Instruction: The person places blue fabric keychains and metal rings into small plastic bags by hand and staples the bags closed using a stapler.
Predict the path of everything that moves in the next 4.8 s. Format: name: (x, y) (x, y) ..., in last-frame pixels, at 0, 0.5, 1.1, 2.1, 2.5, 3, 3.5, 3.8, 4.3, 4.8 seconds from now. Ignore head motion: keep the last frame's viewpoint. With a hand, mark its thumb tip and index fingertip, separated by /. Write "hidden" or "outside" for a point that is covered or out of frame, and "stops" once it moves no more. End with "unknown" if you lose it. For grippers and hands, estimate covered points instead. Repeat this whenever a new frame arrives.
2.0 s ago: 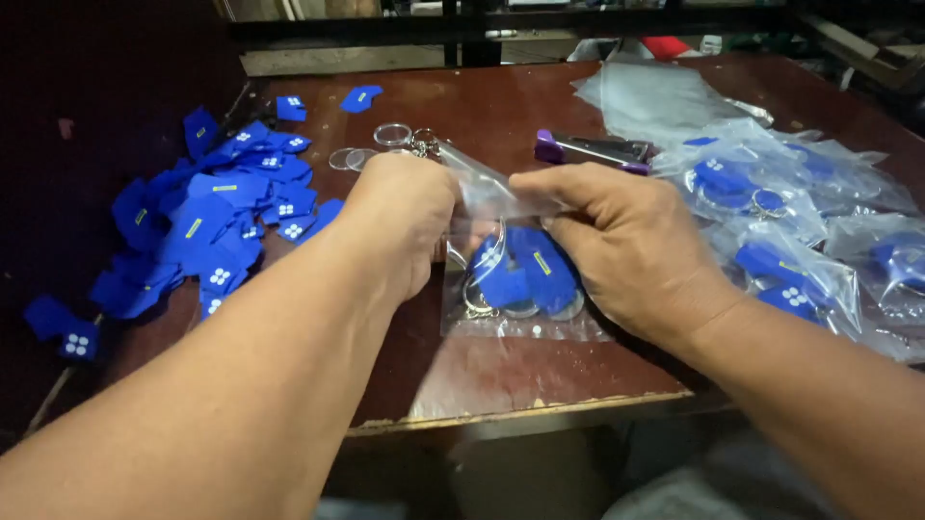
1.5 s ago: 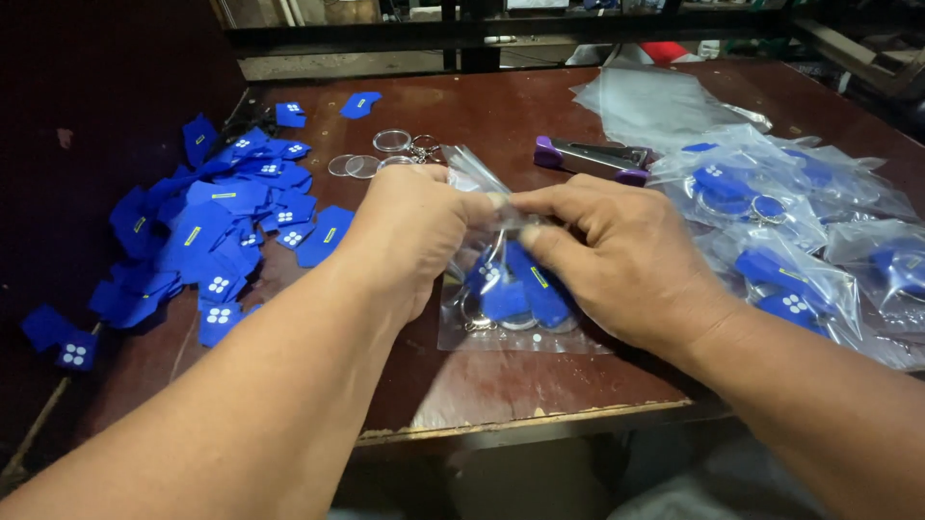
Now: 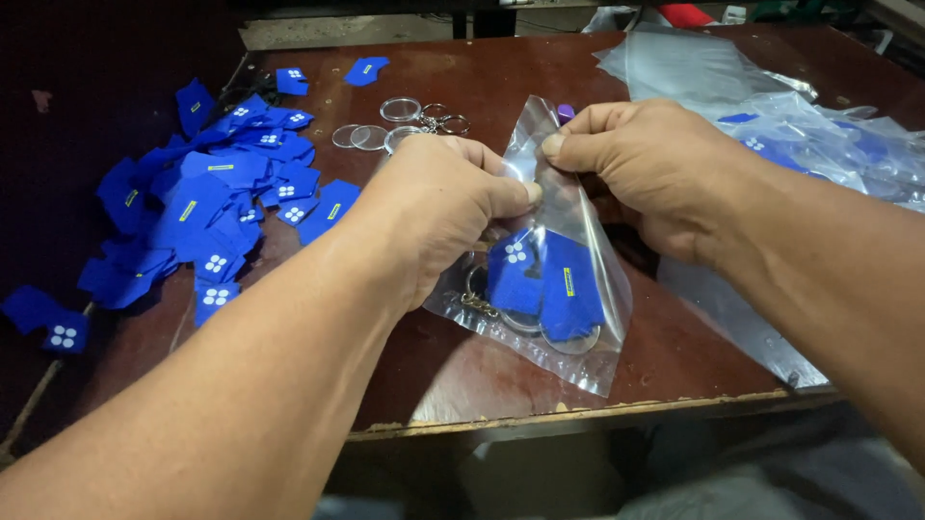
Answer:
clear plastic bag filled with blue keychains: (542, 274) (548, 279) (556, 268) (557, 207) (555, 220) (559, 220) (543, 222) (550, 221) (556, 228) (558, 237)
left hand: (538, 197)/(521, 200) (530, 228)/(527, 212) (534, 196)/(526, 201) (485, 174)/(530, 142) (485, 162)/(522, 154) (496, 161)/(533, 152) (514, 156)/(508, 171) (511, 162)/(509, 176) (530, 158)/(516, 180) (520, 171)/(513, 194)
right hand: (539, 151)/(562, 158) (532, 152)/(546, 154) (542, 143)/(561, 134) (546, 156)/(534, 134) (582, 76)/(539, 119) (552, 177)/(544, 136) (540, 167)/(544, 140) (538, 162)/(550, 162) (545, 131)/(567, 141) (541, 120)/(554, 143)

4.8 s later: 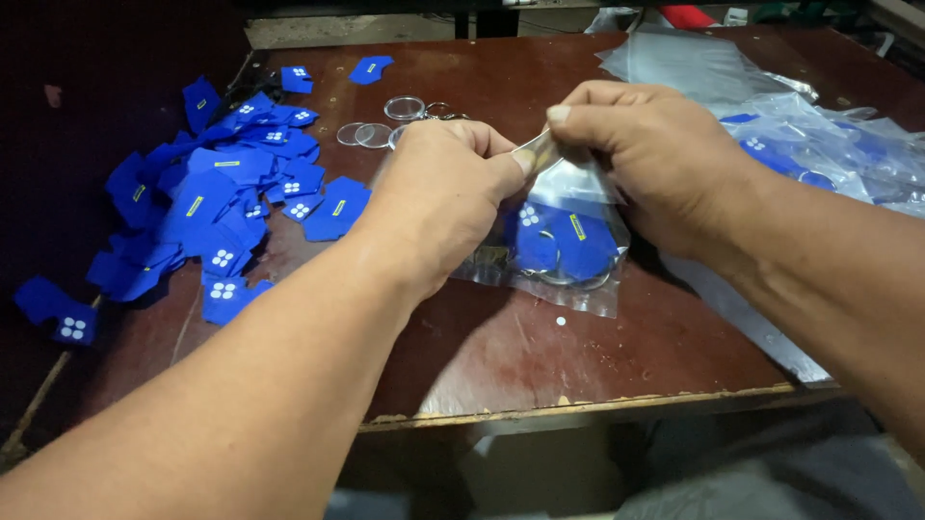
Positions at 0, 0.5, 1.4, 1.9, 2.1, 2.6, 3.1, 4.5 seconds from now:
clear plastic bag filled with blue keychains: (561, 234) (552, 199) (572, 205) (549, 214) (550, 211) (550, 204) (552, 212) (552, 228)
purple and metal stapler: (576, 114) (576, 114) (576, 114) (576, 114) (586, 100) (606, 73) (568, 88) (540, 100)
left hand: (524, 168)/(517, 191) (509, 142)/(505, 159) (503, 171)/(541, 141) (521, 165)/(511, 172) (509, 162)/(506, 177) (507, 158)/(498, 175) (523, 157)/(502, 179) (539, 164)/(531, 187)
right hand: (545, 119)/(557, 141) (543, 153)/(562, 153) (589, 153)/(567, 137) (540, 161)/(556, 154) (558, 122)/(562, 128) (604, 59)/(601, 82) outside/(564, 64) (559, 18)/(543, 108)

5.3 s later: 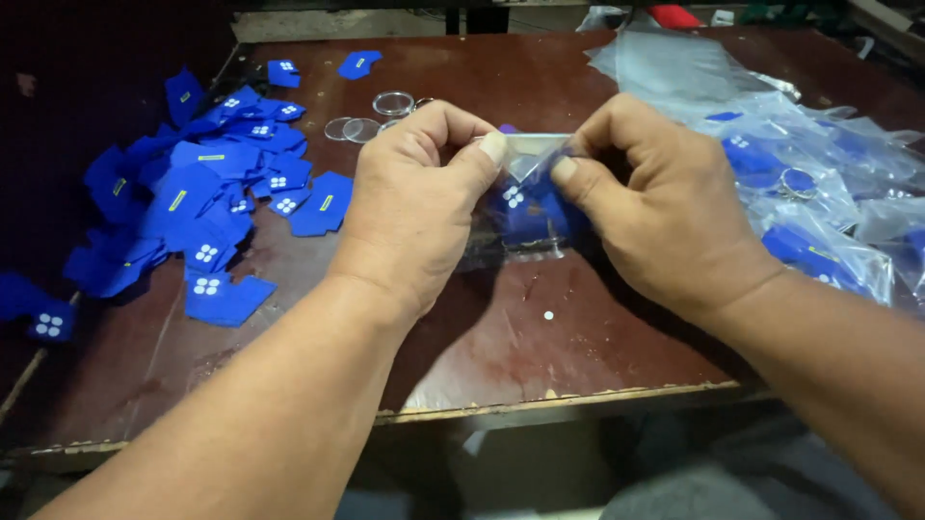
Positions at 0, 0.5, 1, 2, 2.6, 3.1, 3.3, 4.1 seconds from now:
clear plastic bag filled with blue keychains: (532, 198) (737, 156) (737, 156) (737, 156) (737, 156) (737, 156) (737, 156) hidden
empty clear plastic bag: hidden hidden (658, 74) (580, 92) (576, 42) (537, 241) (521, 216) (541, 228)
left hand: (501, 142)/(498, 160) (485, 140)/(490, 137) (491, 148)/(503, 147) (494, 61)/(521, 99) (498, 111)/(497, 109) (454, 199)/(446, 88) (445, 180)/(433, 86) (463, 130)/(452, 163)
right hand: (569, 166)/(580, 171) (876, 47)/(876, 20) (678, 102)/(674, 105) (612, 65)/(609, 58) (606, 96)/(618, 57) (500, 110)/(498, 79) (504, 130)/(490, 113) (509, 106)/(522, 111)

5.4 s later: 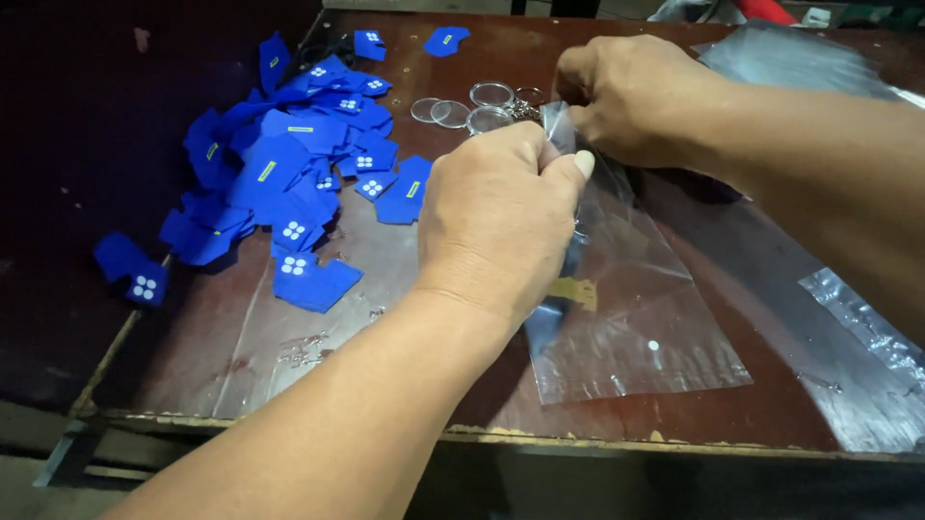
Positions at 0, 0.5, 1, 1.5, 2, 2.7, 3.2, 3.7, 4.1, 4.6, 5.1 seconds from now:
empty clear plastic bag: (622, 274) (619, 266) (620, 268) (614, 267) (612, 266) (616, 254) (629, 233) (632, 252) (628, 236) (625, 221) (631, 220)
clear round keychains with metal rings: (506, 98) (516, 100) (515, 99) (511, 101) (507, 102) outside (723, 38) (771, 26) (749, 33) (689, 64) (665, 91)
left hand: (579, 160)/(558, 207) (572, 149)/(547, 200) (576, 149)/(554, 195) (575, 153)/(558, 200) (570, 150)/(554, 196) (571, 150)/(567, 180) (600, 140)/(584, 165) (610, 156)/(588, 186) (607, 140)/(589, 168) (599, 123)/(586, 156) (598, 119)/(585, 151)
right hand: (577, 117)/(565, 111) (556, 108)/(572, 116) (535, 105)/(495, 60) (535, 118)/(537, 101) (483, 125)/(482, 86) outside outside (718, 29)/(721, 14) (702, 43)/(685, 49) (686, 71)/(663, 87) (665, 79)/(637, 101)

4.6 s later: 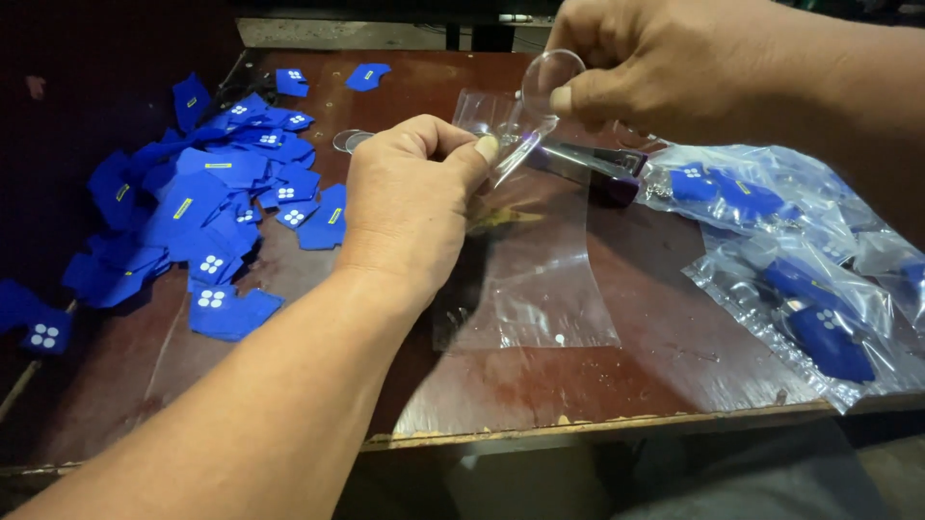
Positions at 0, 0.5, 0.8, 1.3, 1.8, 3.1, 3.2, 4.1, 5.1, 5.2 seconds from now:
empty clear plastic bag: (525, 228) (528, 227) (534, 224) (522, 223) (521, 226) (542, 251) (531, 251) (532, 241) (536, 251) (528, 251)
clear round keychains with metal rings: (564, 90) (550, 114) (536, 96) (549, 70) (564, 47) (522, 143) (515, 152) hidden (619, 103) (619, 89)
left hand: (492, 143)/(482, 173) (490, 140)/(479, 168) (490, 144)/(487, 169) (491, 140)/(468, 176) (491, 145)/(465, 174) (516, 154)/(501, 163) (510, 148)/(496, 157) (489, 166)/(485, 173) (488, 167)/(487, 158) (493, 169)/(485, 178)
right hand: (557, 96)/(542, 110) (543, 103)/(525, 123) (537, 77)/(518, 99) (529, 56)/(532, 75) (557, 21)/(542, 27) (505, 130)/(478, 122) (501, 110)/(462, 102) (491, 161)/(502, 175) (625, 34)/(604, 44) (629, 12)/(591, 38)

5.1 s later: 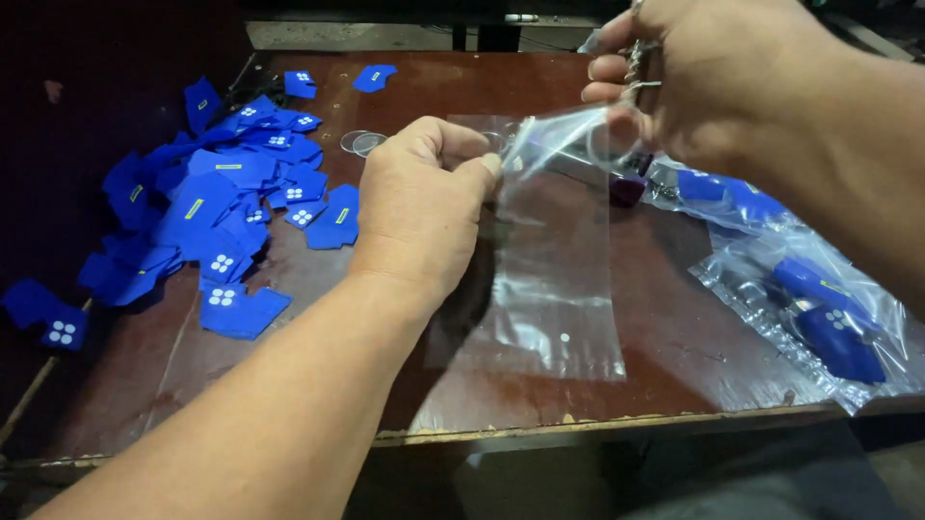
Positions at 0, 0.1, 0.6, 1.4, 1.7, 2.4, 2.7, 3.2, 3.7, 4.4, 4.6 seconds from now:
empty clear plastic bag: (542, 248) (534, 249) (534, 236) (537, 242) (529, 248) (530, 233) (530, 234) (532, 245) (530, 235) stops
clear round keychains with metal rings: (624, 101) (624, 87) (561, 26) (568, 143) (564, 80) (553, 141) (553, 72) (535, 69) (539, 118) (545, 103) (550, 144)
left hand: (493, 166)/(492, 157) (499, 168)/(491, 177) (503, 161)/(492, 167) (483, 162)/(493, 178) (491, 165)/(493, 181) (503, 158)/(486, 167) (500, 160)/(484, 168) (511, 162)/(485, 176) (500, 152)/(482, 170) (495, 143)/(483, 175) (498, 141)/(484, 171)
right hand: (630, 32)/(609, 42) (634, 9)/(596, 37) outside/(551, 8) (575, 162)/(581, 157) (574, 66)/(573, 88) (545, 127)/(561, 157) (554, 51)/(553, 81) (532, 48)/(522, 87) (537, 94)/(541, 127) (550, 86)/(558, 115) (544, 125)/(556, 160)

